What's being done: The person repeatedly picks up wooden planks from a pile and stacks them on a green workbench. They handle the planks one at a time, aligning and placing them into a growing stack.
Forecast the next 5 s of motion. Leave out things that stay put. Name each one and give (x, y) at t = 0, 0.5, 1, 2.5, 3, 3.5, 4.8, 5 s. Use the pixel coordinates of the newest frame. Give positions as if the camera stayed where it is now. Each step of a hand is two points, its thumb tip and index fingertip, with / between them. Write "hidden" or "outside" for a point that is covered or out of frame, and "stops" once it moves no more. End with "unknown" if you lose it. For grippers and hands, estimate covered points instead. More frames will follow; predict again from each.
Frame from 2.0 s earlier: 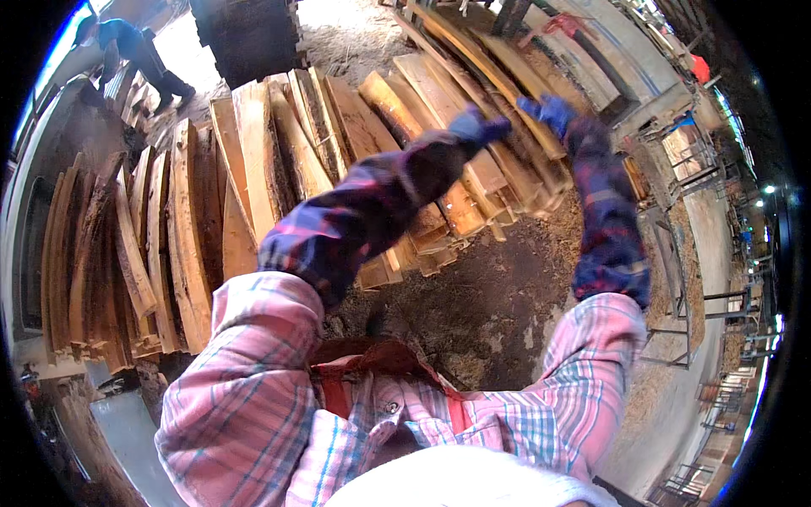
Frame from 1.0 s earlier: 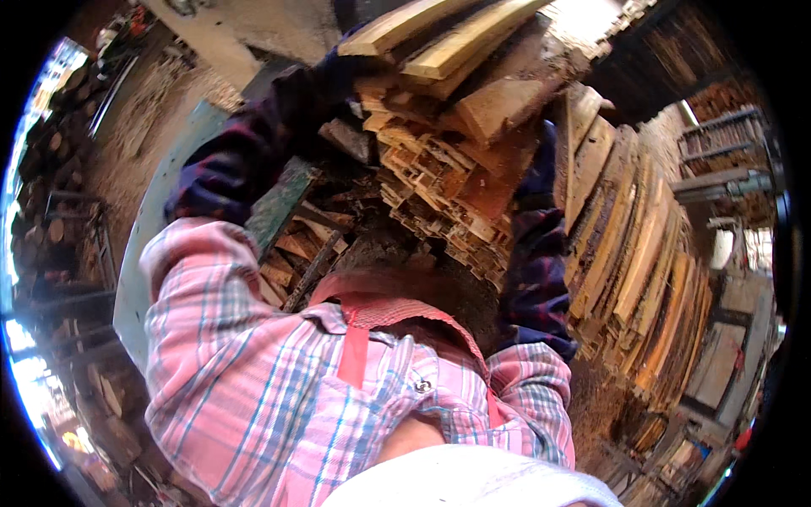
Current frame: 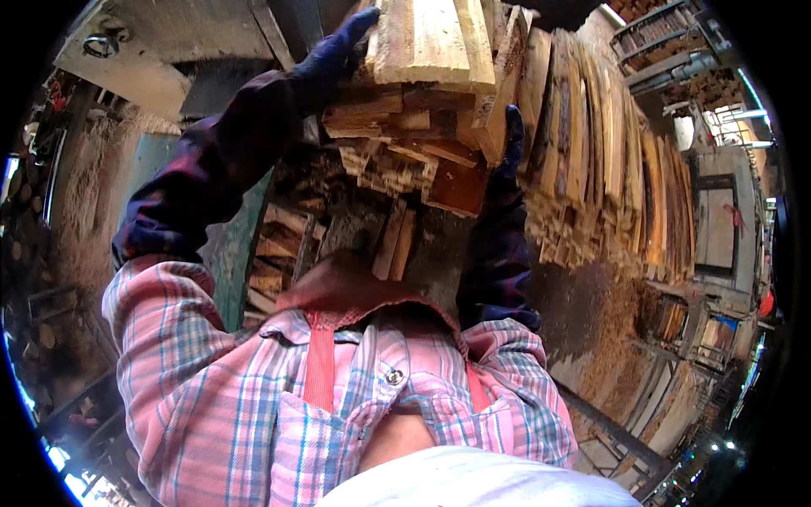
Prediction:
bundle of rough wooden slabs: (424, 63) (375, 164) (374, 123) (645, 215) stops
left hand: (374, 20)/(392, 27) (288, 114)/(310, 109) (286, 125)/(308, 125) (662, 216)/(654, 180) (624, 185)/(624, 168) (369, 109)/(377, 97) (354, 74)/(372, 81) (338, 73)/(357, 82)
right hand: (518, 132)/(514, 107) (460, 233)/(447, 213) (440, 180)/(430, 167) (707, 184)/(711, 170) (707, 164)/(710, 142) (551, 189)/(573, 128) (388, 103)/(427, 84) (407, 98)/(441, 80)

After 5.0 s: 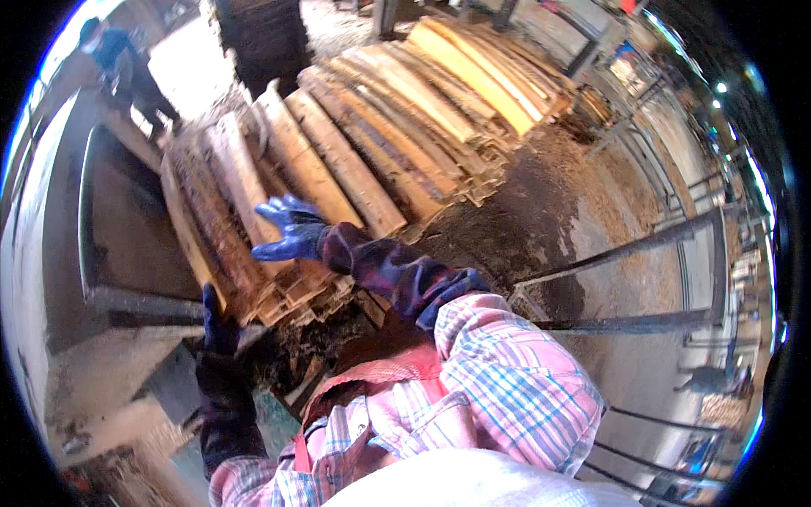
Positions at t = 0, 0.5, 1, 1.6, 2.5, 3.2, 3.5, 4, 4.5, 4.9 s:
bundle of slabs with reddish bark: (218, 222) (237, 226) (251, 300) (214, 252) (271, 340) (273, 297) (336, 189) (533, 44) (526, 53) (539, 53)
left hand: (203, 294)/(220, 279) (212, 276)/(227, 264) (224, 332)/(232, 316) (201, 305)/(209, 285) (282, 397)/(300, 382) (219, 352)/(230, 333) (240, 196)/(253, 177) (543, 29)/(527, 30) (543, 85)/(534, 70) (542, 77)/(537, 62)
right hand: (258, 257)/(257, 210) (253, 225)/(248, 187) (228, 280)/(209, 238) (232, 276)/(234, 229) (330, 323)/(323, 296) (297, 272)/(281, 294) (346, 135)/(318, 131) (560, 43)/(560, 35) (554, 62)/(554, 50) (549, 63)/(554, 55)

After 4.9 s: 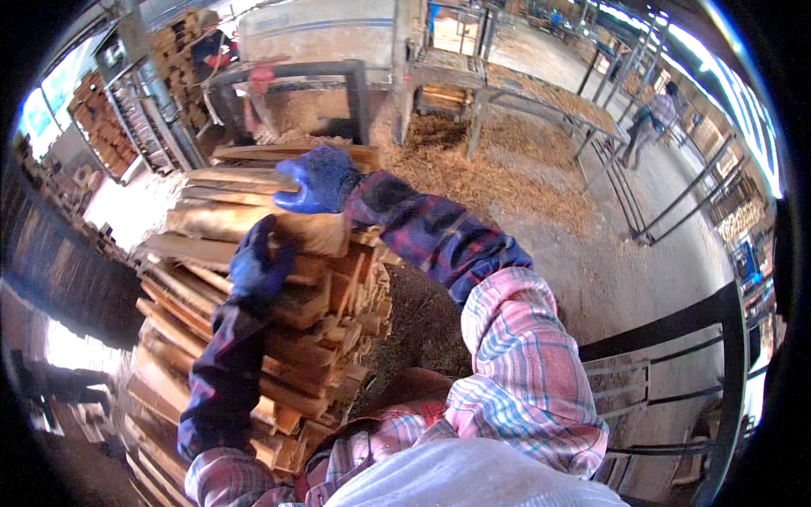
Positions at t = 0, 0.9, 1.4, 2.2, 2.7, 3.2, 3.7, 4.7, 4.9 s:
left hand: (288, 245)/(268, 219) (500, 79)/(508, 71) (530, 77)/(526, 76) (537, 116)/(530, 110) (534, 119)/(527, 115) (538, 119)/(531, 111) (533, 167)/(531, 172) (513, 339)/(510, 343) (484, 377)/(475, 385)
right hand: (282, 205)/(287, 171) (549, 155)/(543, 140) (599, 71)/(598, 64) (565, 59)/(561, 57) (549, 65)/(544, 59) (555, 87)/(546, 88) (546, 104)/(539, 108) (483, 350)/(479, 373) (505, 465)/(505, 474)

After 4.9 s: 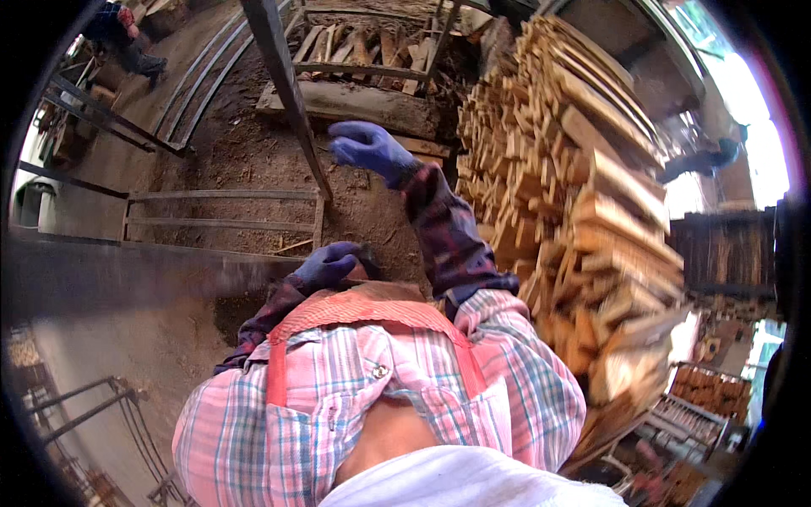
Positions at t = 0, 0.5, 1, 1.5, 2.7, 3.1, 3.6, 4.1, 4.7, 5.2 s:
metal rack with upright posts: (228, 203) (273, 231) (301, 242) (401, 203) (532, 102) stops
brown wooden edge slab: hidden hidden hidden hidden (531, 7) (522, 11) outside outside hidden hidden
left hand: (352, 258)/(357, 249) (340, 120)/(331, 118) (319, 172)/(317, 179) (419, 155)/(418, 171) outside outside outside outside outside outside
right hand: (345, 141)/(338, 133) (317, 31)/(306, 37) outside/(308, 10) outside (529, 2)/(530, 18) (520, 8)/(522, 20) outside outside (483, 1)/(487, 2) (479, 6)/(483, 8)

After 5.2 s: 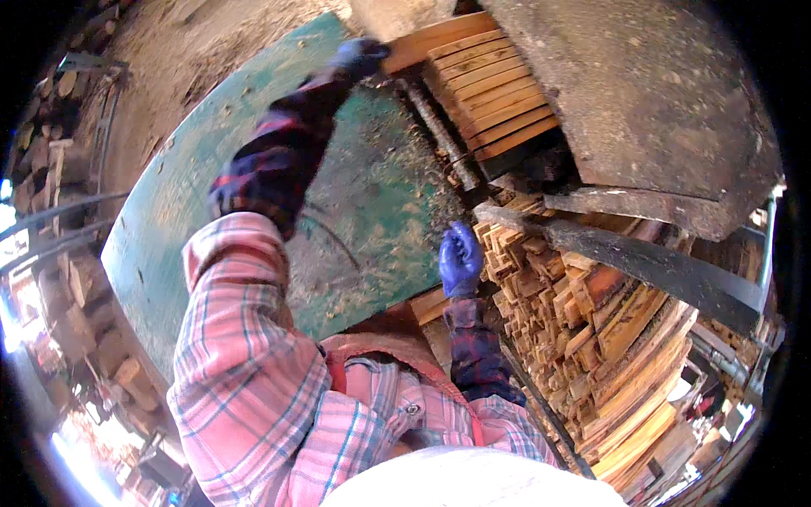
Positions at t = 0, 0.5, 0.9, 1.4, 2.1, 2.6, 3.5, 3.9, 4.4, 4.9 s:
thin pale wooden plank: (431, 42) (257, 108) (166, 157) stops
stack of sawn boards: (494, 95) (494, 95) (494, 95) (492, 103) (483, 108) (468, 105) (467, 132) stops
small bunch of wooden slabs: hidden hidden hidden hidden (630, 318) (630, 318) (646, 305) (653, 333) (660, 428) hidden
left hand: (386, 60)/(385, 58) (397, 81)/(393, 63) (286, 103)/(279, 85) (457, 78)/(435, 66) (426, 78)/(412, 74) (404, 76)/(389, 72) (508, 304)/(526, 285) (568, 340)/(571, 336) (673, 398)/(669, 396) (551, 382)/(561, 370)
right hand: (448, 239)/(454, 227) (450, 235)/(459, 222) (439, 229)/(452, 217) (477, 126)/(524, 140) (449, 125)/(494, 147) (435, 137)/(479, 149) (593, 317)/(629, 309) (629, 341)/(640, 347) (618, 468)/(635, 468) (599, 446)/(605, 443)

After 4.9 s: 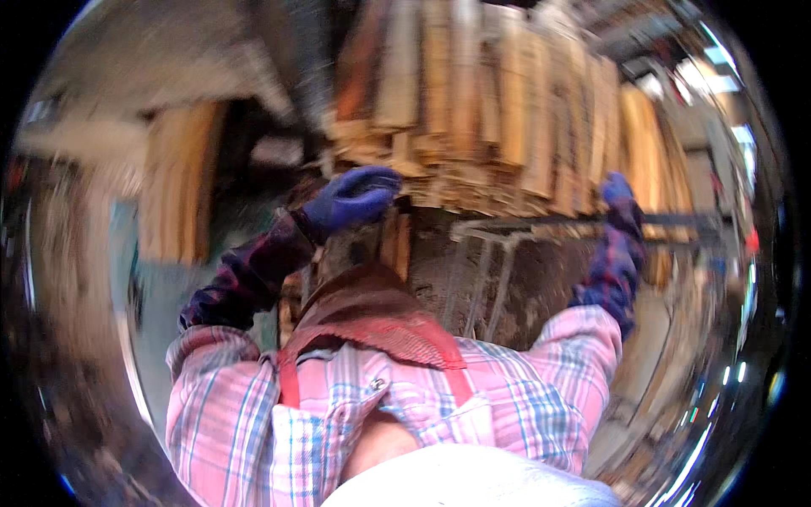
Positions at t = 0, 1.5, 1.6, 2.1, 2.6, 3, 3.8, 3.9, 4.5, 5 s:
stack of sawn boards: (180, 184) (217, 338) (218, 319) (189, 286) (200, 299) (153, 247) (189, 141) (189, 141) hidden hidden
left hand: (378, 197)/(388, 179) (193, 367)/(195, 353) (199, 344)/(204, 330) (178, 315)/(179, 304) (206, 332)/(203, 320) (166, 230)/(160, 228) (366, 63)/(345, 54) (373, 78)/(351, 64) (373, 57)/(344, 60) (393, 47)/(350, 43)
right hand: (589, 169)/(593, 160) (235, 300)/(241, 299) (223, 279)/(235, 283) (182, 247)/(186, 259) (182, 269)/(184, 272) (170, 174)/(157, 169) (407, 58)/(398, 45) (406, 61)/(397, 46) outside outside

